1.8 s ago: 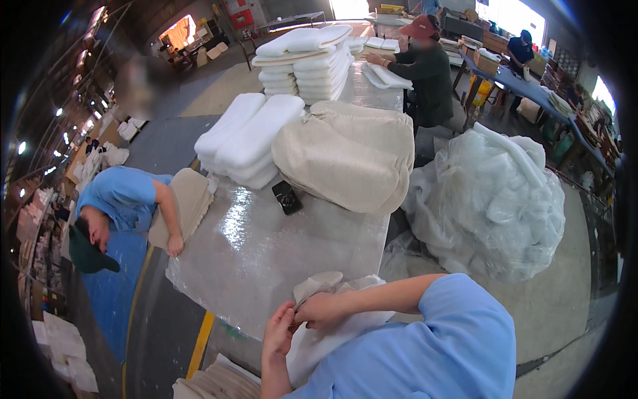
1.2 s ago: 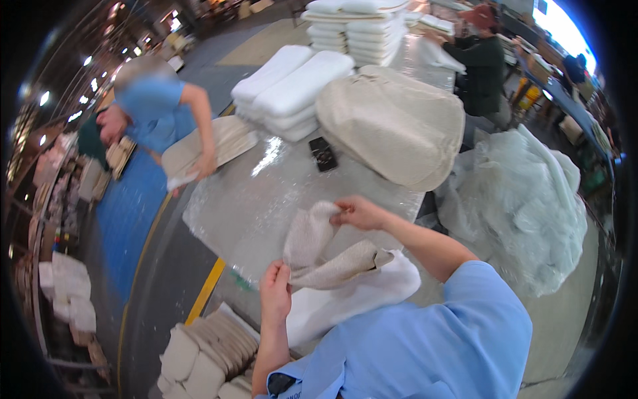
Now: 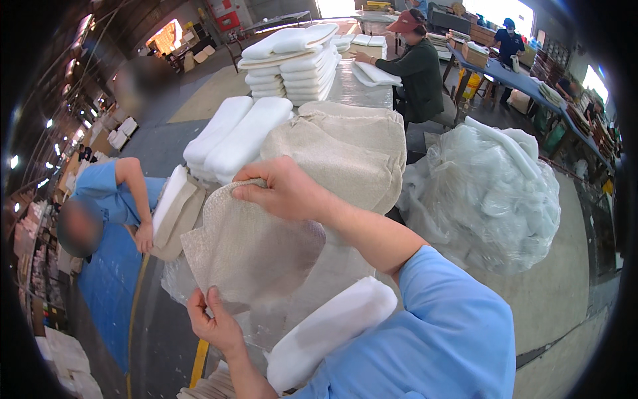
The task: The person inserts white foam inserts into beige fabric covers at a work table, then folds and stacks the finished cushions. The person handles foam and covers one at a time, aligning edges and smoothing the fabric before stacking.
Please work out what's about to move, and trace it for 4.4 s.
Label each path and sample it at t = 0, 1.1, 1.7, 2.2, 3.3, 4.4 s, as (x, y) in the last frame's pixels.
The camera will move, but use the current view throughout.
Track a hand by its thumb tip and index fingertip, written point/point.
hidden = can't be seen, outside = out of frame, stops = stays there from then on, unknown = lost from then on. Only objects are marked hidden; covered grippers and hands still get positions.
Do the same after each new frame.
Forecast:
beige fabric cover: (254, 247) (247, 278) (303, 280) (342, 346) (321, 346) (312, 353)
left hand: (214, 289)/(208, 293) (205, 306)/(221, 281) (273, 339)/(309, 320) (300, 361)/(314, 350) (294, 379)/(292, 362) (293, 386)/(292, 371)
right hand: (237, 194)/(238, 188) (280, 232)/(271, 228) (313, 222)/(307, 220) (303, 321)/(307, 320) (290, 375)/(291, 372) (289, 380)/(293, 374)

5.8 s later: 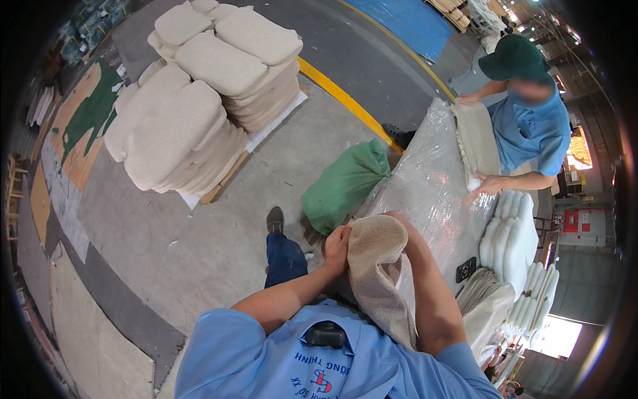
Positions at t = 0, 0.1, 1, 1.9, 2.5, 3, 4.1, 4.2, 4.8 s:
beige fabric cover: (379, 271) (380, 274) (377, 285) (376, 294) (403, 345) (394, 342) (399, 327) (399, 326) (393, 324)
white foam insert: (404, 282) (404, 282) (387, 303) (374, 333) (392, 349) stops
left hand: (350, 223)/(352, 234) (352, 223)/(351, 235) (345, 237)/(356, 223) (367, 225)/(369, 223) (440, 266)/(443, 284) (401, 342)/(402, 332) (395, 347)/(392, 338) (389, 348)/(388, 337) (390, 342)/(395, 342)
right hand: (372, 231)/(369, 230) (373, 226)/(368, 223) (413, 374)/(428, 335) (381, 372)/(397, 366) (369, 364)/(384, 367) (369, 363)/(382, 373) (381, 345)/(378, 341) (380, 345)/(377, 341) (377, 338)/(374, 335)

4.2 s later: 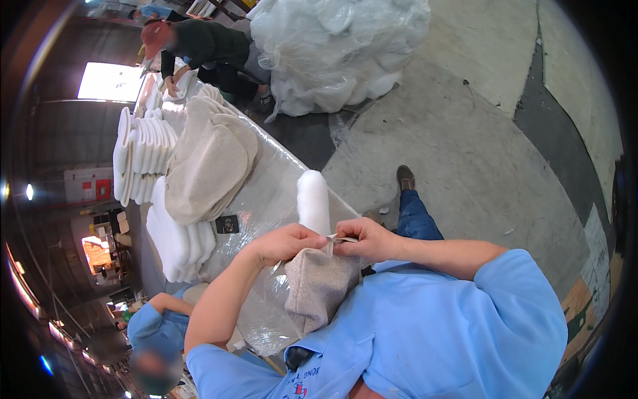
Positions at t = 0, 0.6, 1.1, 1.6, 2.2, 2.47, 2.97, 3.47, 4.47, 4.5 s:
beige fabric cover: (320, 284) (324, 277) (317, 254) (314, 245) (317, 237) (331, 241) (343, 246) (365, 248) (365, 255) (366, 254)
white foam insert: (313, 207) (313, 207) (313, 186) (312, 183) (321, 188) (333, 186) (330, 232) (353, 227) (347, 255) (348, 255)
left hand: (324, 244)/(326, 252) (323, 246)/(316, 241) (319, 208)/(327, 181) (314, 193)/(313, 186) (315, 180)/(317, 190) (330, 187)/(334, 198) (354, 187)/(357, 199) (352, 182)/(351, 194) (354, 186)/(357, 196) (354, 186)/(358, 195)
right hand: (336, 250)/(339, 250) (337, 249)/(340, 245) (329, 215)/(333, 210) (319, 186)/(317, 190) (324, 183)/(321, 191) (342, 192)/(343, 204) (366, 181)/(356, 192) (373, 184)/(370, 201) (374, 177)/(375, 195) (373, 177)/(375, 195)

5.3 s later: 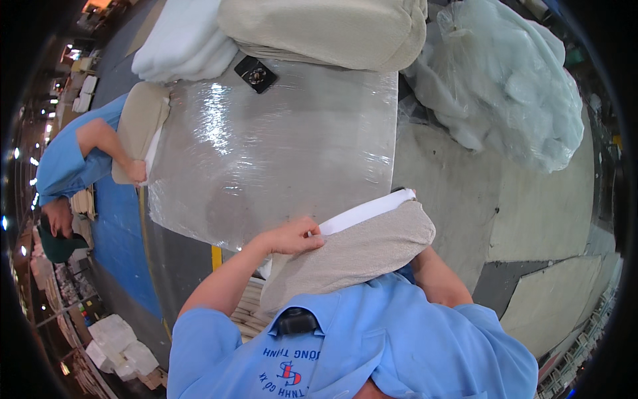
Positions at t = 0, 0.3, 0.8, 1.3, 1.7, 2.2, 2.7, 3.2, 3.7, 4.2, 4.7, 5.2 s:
beige fabric cover: (349, 254) (348, 250) (354, 243) (363, 239) (340, 246) (339, 213) (372, 174) (360, 214) (395, 240) (401, 241) (394, 240) (424, 244)
white foam insert: (361, 214) (370, 206) (392, 198) (399, 195) (338, 242) (270, 156) (448, 120) (421, 176) (426, 192) (427, 195) (426, 195) (432, 193)
left hand: (324, 238)/(318, 238) (315, 219)/(313, 226) (350, 199)/(347, 203) (359, 192)/(354, 190) (265, 280)/(266, 278) (317, 219)/(301, 197) (391, 146)/(382, 136) (379, 185)/(380, 193) (397, 180)/(388, 193) (414, 175)/(403, 186) (418, 182)/(411, 190) (426, 207)/(433, 203)
right hand: (411, 192)/(395, 199) (414, 191)/(397, 198) (412, 190)/(394, 196) (385, 205)/(386, 200) (366, 177)/(370, 173) (330, 167)/(326, 173) (418, 173)/(393, 165) (417, 188)/(404, 189) (429, 208)/(414, 203) (409, 216)/(399, 215) (411, 216)/(406, 218) (446, 197)/(438, 195)

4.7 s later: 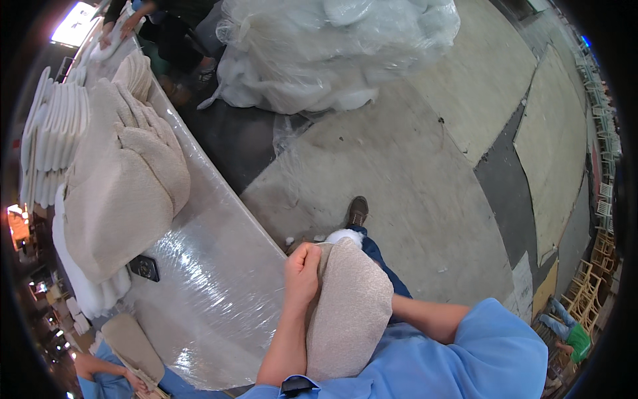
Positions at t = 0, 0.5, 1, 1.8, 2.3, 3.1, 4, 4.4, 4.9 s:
beige fabric cover: (348, 307) (364, 314) (370, 322) (377, 343) (361, 350) (358, 364) (355, 368) (354, 367) (354, 363)
white foam insert: (343, 237) (335, 255) (339, 268) (348, 290) (346, 296) (307, 345) (303, 345) stops
left hand: (319, 246)/(321, 256) (342, 271)/(341, 270) (346, 280)/(346, 277) (367, 307)/(364, 307) (357, 306)/(348, 298) (360, 326)/(365, 321) (363, 338)/(367, 333) (358, 333)/(361, 329) (357, 326)/(356, 322)
right hand: (350, 261)/(348, 265) (353, 241)/(345, 245) (365, 263)/(356, 266) (386, 289)/(372, 285) (371, 295)/(365, 289) (375, 308)/(361, 305) (367, 307)/(364, 311) (373, 298)/(362, 298) (366, 295)/(360, 294)

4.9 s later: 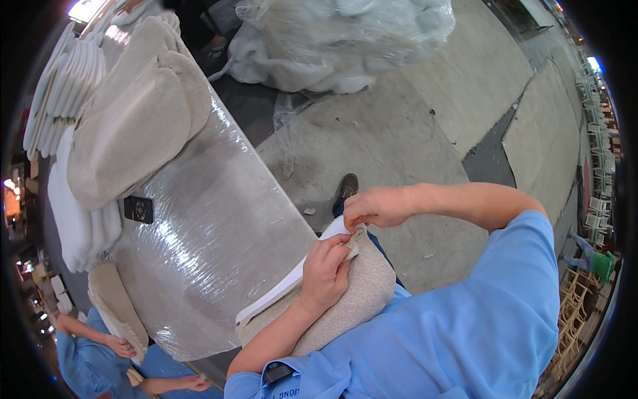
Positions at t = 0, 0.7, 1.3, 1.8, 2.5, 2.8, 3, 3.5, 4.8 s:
beige fabric cover: (346, 302) (345, 298) (349, 299) (347, 297) (334, 289) (335, 287) (342, 287) (321, 281) (325, 274)
white foam insert: (293, 276) (294, 274) (297, 274) (292, 271) (354, 219) (351, 220) (350, 218) (340, 219) (343, 215)
left hand: (349, 259)/(349, 252) (347, 251)/(343, 248) (351, 258)/(348, 256) (345, 253)/(340, 248) (349, 223)/(344, 231) (349, 222)/(346, 230) (352, 218)/(346, 224) (322, 224)/(323, 230) (337, 196)/(327, 210)
right hand: (359, 228)/(352, 228) (377, 217)/(371, 211) (359, 236)/(353, 242) (353, 229)/(350, 227) (367, 212)/(366, 212) (363, 222)/(364, 220) (360, 223)/(360, 222) (347, 237)/(336, 241) (338, 223)/(329, 231)

